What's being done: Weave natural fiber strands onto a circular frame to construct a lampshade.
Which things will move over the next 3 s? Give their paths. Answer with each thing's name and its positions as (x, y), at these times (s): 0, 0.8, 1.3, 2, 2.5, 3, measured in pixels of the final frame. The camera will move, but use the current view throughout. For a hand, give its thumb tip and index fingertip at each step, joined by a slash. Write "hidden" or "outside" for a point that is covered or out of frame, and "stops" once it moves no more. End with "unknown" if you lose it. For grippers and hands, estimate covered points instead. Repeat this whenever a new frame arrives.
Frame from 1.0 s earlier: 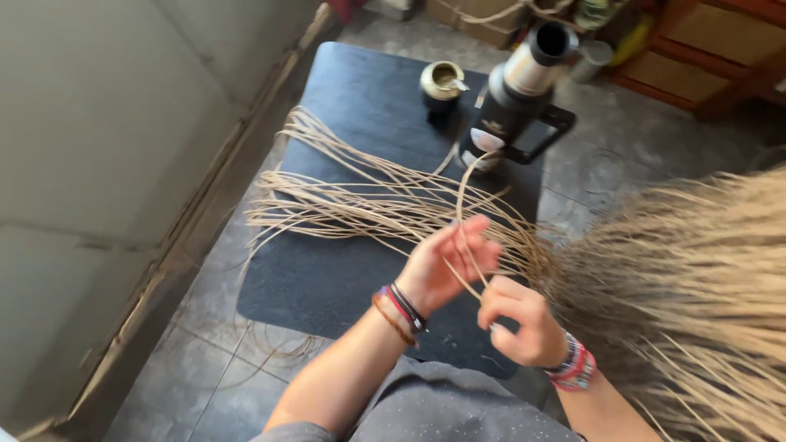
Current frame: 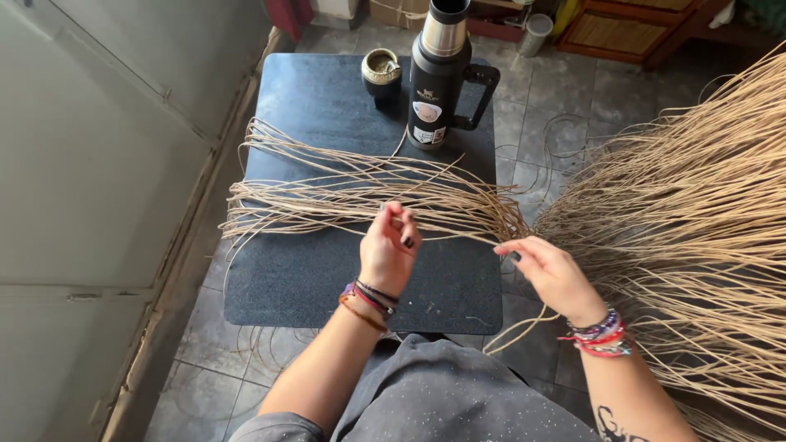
single tan fiber strand: (494, 244) (490, 265) (501, 265) (613, 319) (781, 438) outside
left hand: (397, 208)/(411, 207) (483, 258)/(492, 278) (467, 235)/(485, 245) (661, 397)/(672, 410) outside outside
right hand: (516, 252)/(497, 248) (525, 247)/(498, 236) (566, 270)/(539, 268) (685, 348)/(647, 323) outside outside

